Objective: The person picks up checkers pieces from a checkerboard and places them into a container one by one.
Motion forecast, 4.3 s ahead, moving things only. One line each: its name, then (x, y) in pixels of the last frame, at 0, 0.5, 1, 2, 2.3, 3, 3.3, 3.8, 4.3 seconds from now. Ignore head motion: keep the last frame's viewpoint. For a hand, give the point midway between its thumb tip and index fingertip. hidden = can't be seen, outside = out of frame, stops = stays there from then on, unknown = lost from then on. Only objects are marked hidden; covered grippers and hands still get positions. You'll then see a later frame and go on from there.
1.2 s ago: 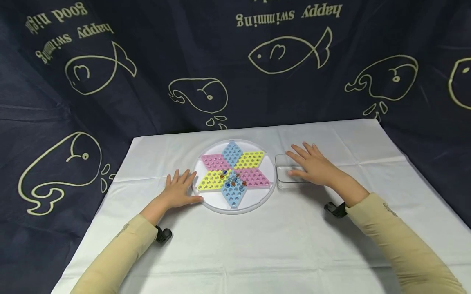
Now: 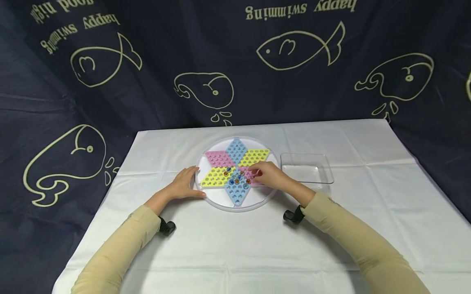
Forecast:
red glass marble: (248, 181) (249, 181) (249, 181) (254, 173) (259, 167) (273, 155) (282, 151) (293, 149) (301, 149)
right hand: (254, 176) (252, 181) (253, 183) (259, 175) (263, 169) (278, 157) (285, 154) (296, 151) (305, 151)

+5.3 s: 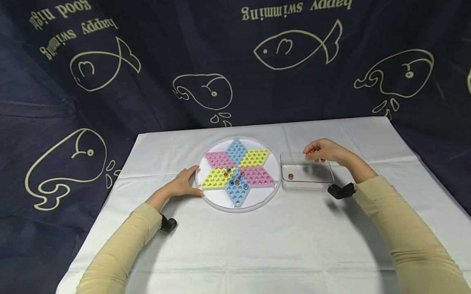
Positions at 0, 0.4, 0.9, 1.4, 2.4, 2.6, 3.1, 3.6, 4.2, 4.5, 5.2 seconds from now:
blue glass marble: (245, 186) (245, 186) (245, 186) (245, 186) (245, 186) (245, 186) (245, 186) (245, 185) (249, 171) (255, 161) (271, 148)
right hand: (310, 155) (298, 155) (279, 157) (265, 164) (249, 183) (249, 185) (248, 188) (249, 187) (253, 174) (259, 164) (276, 149)

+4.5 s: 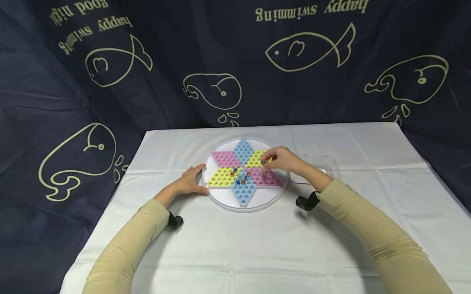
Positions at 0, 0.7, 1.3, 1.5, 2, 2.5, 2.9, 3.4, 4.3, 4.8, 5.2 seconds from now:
blue glass marble: (263, 162) (281, 149) (293, 145) (297, 145) (307, 146) (311, 151) (296, 183) (296, 183) (296, 183) hidden hidden
right hand: (267, 165) (284, 150) (297, 147) (301, 147) (310, 147) (315, 152) (316, 154) (312, 152) (282, 154) (269, 160) (260, 164)

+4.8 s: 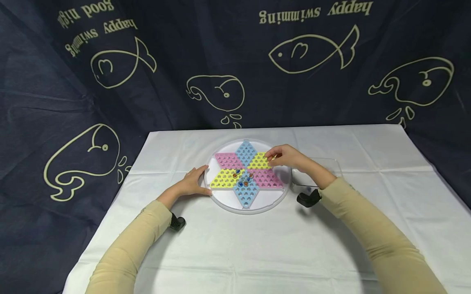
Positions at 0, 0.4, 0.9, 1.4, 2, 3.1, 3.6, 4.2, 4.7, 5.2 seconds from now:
red glass marble: (251, 176) (251, 176) (251, 176) (251, 175) (252, 175) (253, 175) (257, 172) (263, 163) (271, 158) (282, 155)
right hand: (271, 161) (263, 166) (257, 173) (255, 177) (255, 178) (257, 178) (261, 173) (265, 166) (275, 160) (285, 156)

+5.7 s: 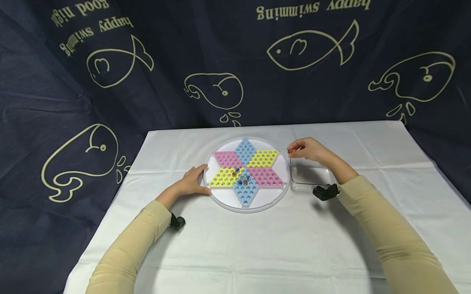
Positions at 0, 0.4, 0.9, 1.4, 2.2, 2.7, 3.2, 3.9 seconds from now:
red glass marble: (290, 151) (298, 151) (306, 153) (311, 155) (301, 187) (301, 187) hidden hidden
right hand: (293, 153) (301, 153) (308, 154) (313, 156) (311, 155) (292, 156) (275, 161) (260, 170)

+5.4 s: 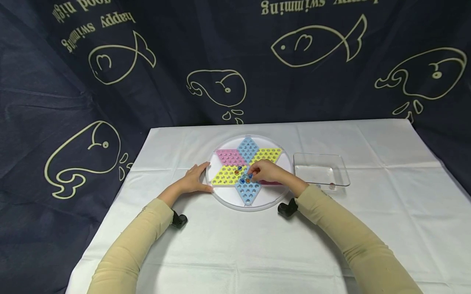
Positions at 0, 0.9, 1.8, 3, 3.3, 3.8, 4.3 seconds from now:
blue glass marble: (250, 176) (254, 170) (268, 156) (308, 150) (313, 151) (304, 172) (304, 172)
right hand: (255, 179) (257, 172) (272, 157) (310, 152) (316, 153) stops

